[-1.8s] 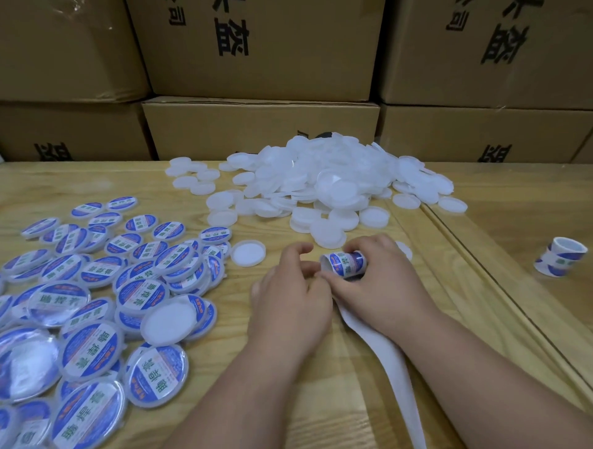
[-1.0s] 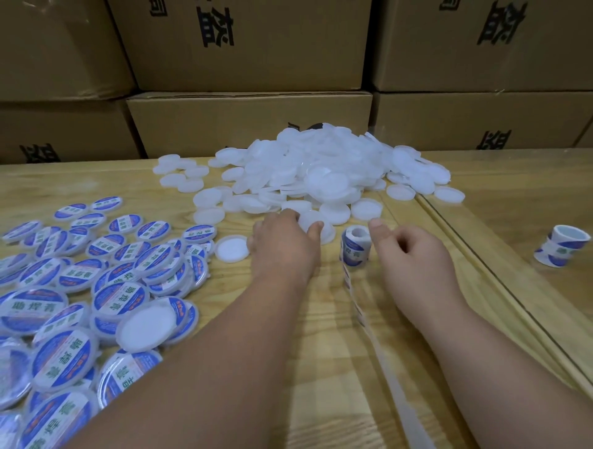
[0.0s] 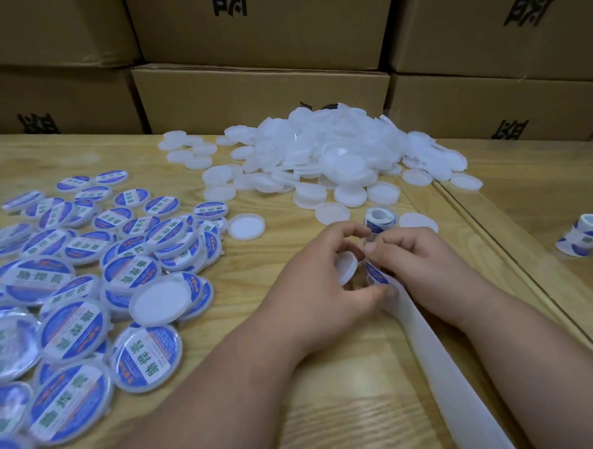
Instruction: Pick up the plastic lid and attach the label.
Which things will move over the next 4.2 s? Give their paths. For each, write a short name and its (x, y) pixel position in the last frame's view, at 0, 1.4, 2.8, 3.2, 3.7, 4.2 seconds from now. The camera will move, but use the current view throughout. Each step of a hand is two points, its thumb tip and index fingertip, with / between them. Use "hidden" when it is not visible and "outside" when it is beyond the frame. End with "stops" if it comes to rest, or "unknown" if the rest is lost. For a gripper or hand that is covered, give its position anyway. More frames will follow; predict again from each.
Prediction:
label roll with backing strip: (379, 222) (368, 228) stops
translucent plastic lid: (345, 268) (289, 233) (302, 253) (308, 236) (318, 247) (319, 248)
round blue label: (376, 275) (329, 234) (345, 224) (354, 228) (323, 249) (324, 249)
left hand: (399, 292)/(379, 229) (309, 241)/(329, 227) (306, 221)/(323, 210) (318, 224)/(324, 207) (313, 237)/(340, 222) (317, 246)/(346, 226)
right hand: (361, 247)/(376, 277) (384, 238)/(388, 251) (360, 247)/(364, 247) (375, 236)/(370, 244) (343, 256)/(343, 263) (343, 254)/(345, 262)

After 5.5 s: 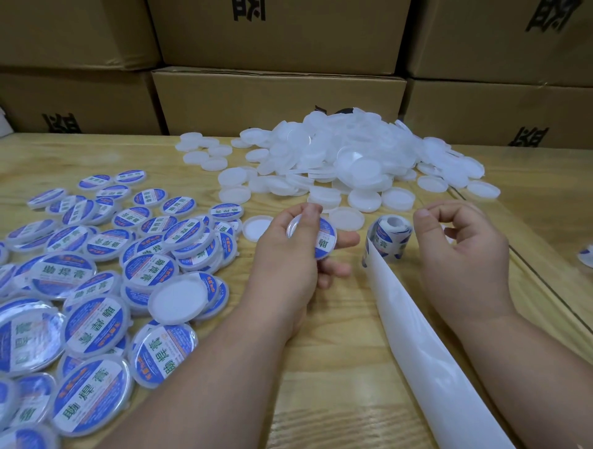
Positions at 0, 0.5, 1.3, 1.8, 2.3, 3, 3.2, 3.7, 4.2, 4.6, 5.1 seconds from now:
label roll with backing strip: (389, 237) (389, 237) (389, 237) (389, 237) (389, 237) (386, 228) (385, 227) (394, 222) (391, 220) (386, 221) (390, 229)
translucent plastic lid: (312, 237) (289, 219) (258, 228) stops
translucent plastic lid: (448, 234) (431, 233) (419, 232) (433, 226) (366, 219) (334, 240) (338, 243) (344, 247) (341, 246) (330, 239) (307, 228)
round blue label: (315, 237) (290, 219) hidden hidden hidden hidden hidden hidden hidden hidden hidden
round blue label: hidden hidden hidden hidden hidden hidden hidden hidden (365, 250) (354, 244) (347, 234)
left hand: (314, 203)/(324, 209) (318, 225)/(288, 193) (283, 215)/(229, 194) (319, 212)/(314, 229) (361, 221)/(356, 225) (354, 239)/(351, 216) (364, 242)/(359, 218) (372, 245)/(366, 224) (364, 243)/(360, 226) (341, 241)/(353, 229) (325, 234)/(342, 219)
right hand: (420, 212)/(417, 222) (420, 235)/(416, 219) (414, 242)/(420, 226) (416, 228)/(435, 216) (364, 241)/(380, 196) (363, 257)/(371, 270) (363, 258)/(370, 269) (364, 259)/(372, 267) (373, 258)/(361, 252) (400, 267)/(398, 252) (381, 236)/(384, 231)

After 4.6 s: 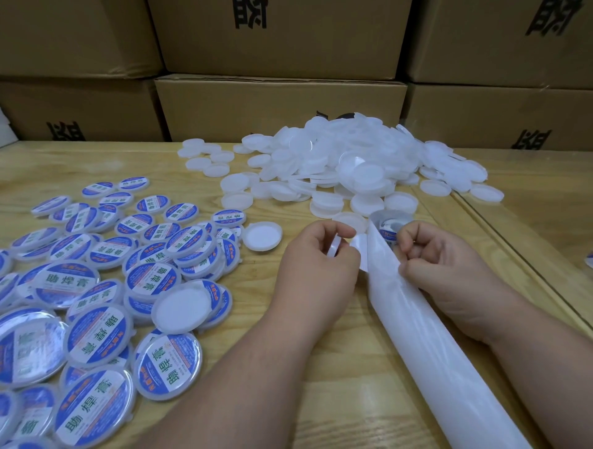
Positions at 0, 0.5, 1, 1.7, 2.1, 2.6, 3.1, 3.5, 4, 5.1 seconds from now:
label roll with backing strip: (392, 229) (399, 250) stops
translucent plastic lid: (335, 246) (311, 236) (312, 235) (337, 250) (345, 251) (347, 251) (347, 250) (335, 240) (325, 238) (267, 274)
round blue label: (359, 251) (351, 241) (354, 242) (358, 254) (347, 253) (349, 253) (349, 252) (335, 240) (325, 238) (267, 273)
left hand: (345, 248)/(357, 235) (328, 240)/(346, 226) (332, 241)/(348, 231) (323, 217)/(346, 220) (336, 247)/(358, 226) (340, 248)/(366, 225) (348, 263)/(368, 227) (353, 249)/(347, 217) (305, 207)/(324, 211) (361, 265)/(368, 222)
right hand: (405, 273)/(403, 259) (386, 242)/(389, 238) (374, 253)/(370, 243) (380, 257)/(381, 264) (365, 254)/(366, 262) (364, 256)/(366, 261) (365, 254)/(365, 258) (376, 248)/(363, 235) (449, 221)/(447, 206) (429, 217)/(429, 209)

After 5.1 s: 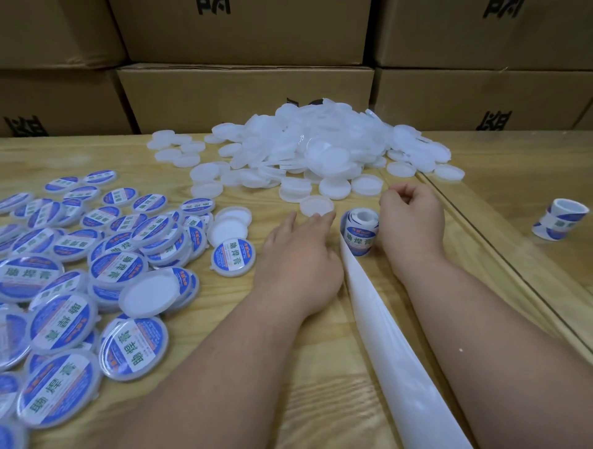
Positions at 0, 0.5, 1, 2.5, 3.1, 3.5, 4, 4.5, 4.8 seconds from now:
label roll with backing strip: (359, 231) (359, 231) (359, 231) (361, 201) (369, 202) (366, 198) (367, 194) (368, 193) (355, 195)
translucent plastic lid: (317, 206) (335, 228) hidden (329, 236) (328, 246) (322, 235) (313, 228) (310, 226) (283, 214)
round blue label: hidden hidden hidden hidden hidden hidden hidden (338, 223) (313, 207)
left hand: (325, 244)/(331, 203) (330, 240)/(330, 211) (328, 223)/(323, 236) (357, 234)/(351, 208) (354, 240)/(348, 236) (350, 228)/(351, 223) (338, 224)/(342, 224) (330, 217)/(337, 221) (298, 213)/(303, 197)
right hand: (388, 195)/(389, 188) (390, 196)/(388, 189) (390, 194)/(386, 189) (356, 196)/(369, 226) (356, 237)/(351, 250) (353, 228)/(355, 243) (351, 227)/(351, 236) (335, 229)/(338, 233) (350, 229)/(340, 212)

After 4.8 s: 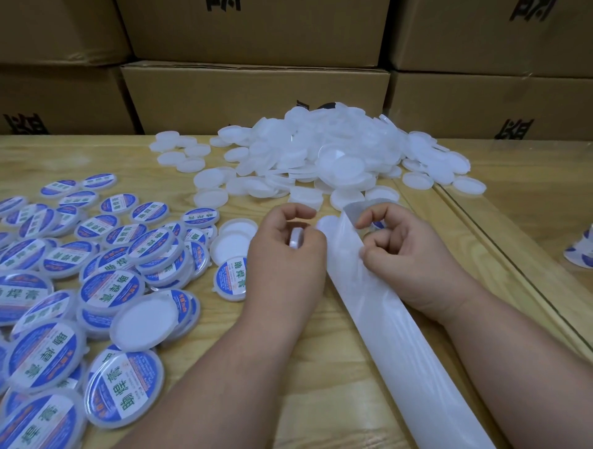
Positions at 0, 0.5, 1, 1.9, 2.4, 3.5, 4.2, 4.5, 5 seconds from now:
label roll with backing strip: (373, 214) (371, 213) hidden hidden (367, 227) stops
translucent plastic lid: (296, 238) (269, 232) (287, 233) (313, 236) (315, 238) (294, 225) (255, 219) (236, 230) (236, 230)
round blue label: (327, 227) (306, 218) (330, 227) (350, 217) (320, 238) (293, 224) (255, 219) (248, 222) (237, 228)
left hand: (310, 232)/(317, 215) (284, 228)/(299, 209) (303, 230)/(322, 216) (296, 208)/(323, 202) (310, 228)/(328, 208) (329, 220)/(299, 200) (276, 230)/(239, 194) (252, 224)/(180, 192) (312, 244)/(339, 210)
right hand: (367, 251)/(357, 232) (368, 255)/(351, 235) (351, 228)/(346, 215) (369, 226)/(368, 231) (337, 240)/(339, 247) (357, 235)/(336, 218) (358, 237)/(338, 225) (358, 235)/(341, 226) (375, 224)/(379, 243)

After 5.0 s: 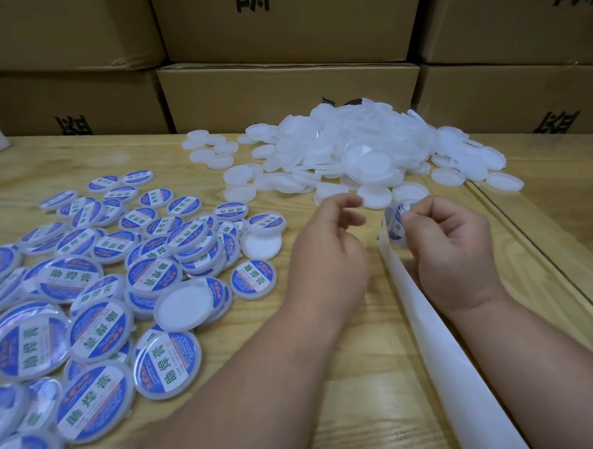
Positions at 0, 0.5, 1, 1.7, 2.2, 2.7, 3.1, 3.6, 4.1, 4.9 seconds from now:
label roll with backing strip: (397, 223) (397, 223) (397, 223) (407, 212) (410, 209) (403, 210) (404, 212) (403, 208) (398, 212) (385, 228)
translucent plastic lid: (332, 191) (343, 198) (351, 203) (329, 237) (321, 227) (339, 239) (343, 243) (337, 239) (293, 225) (304, 227)
round blue label: hidden hidden hidden hidden hidden (379, 232) (374, 237) (367, 237) (332, 218) (346, 221)
left hand: (340, 238)/(368, 204) (364, 202)/(336, 160) (354, 203)/(350, 196) (351, 233)/(341, 225) (337, 230)/(331, 197) (373, 234)/(371, 227) (373, 234)/(371, 230) (351, 236)/(360, 228) (313, 226)/(320, 205) (321, 230)/(334, 212)
right hand: (404, 218)/(409, 236) (413, 212)/(423, 234) (394, 215)/(412, 238) (368, 218)/(402, 250) (365, 233)/(392, 253) (376, 243)/(373, 253) (372, 247)/(365, 253) (371, 248)/(375, 253) (399, 245)/(418, 255) (370, 235)/(356, 228)

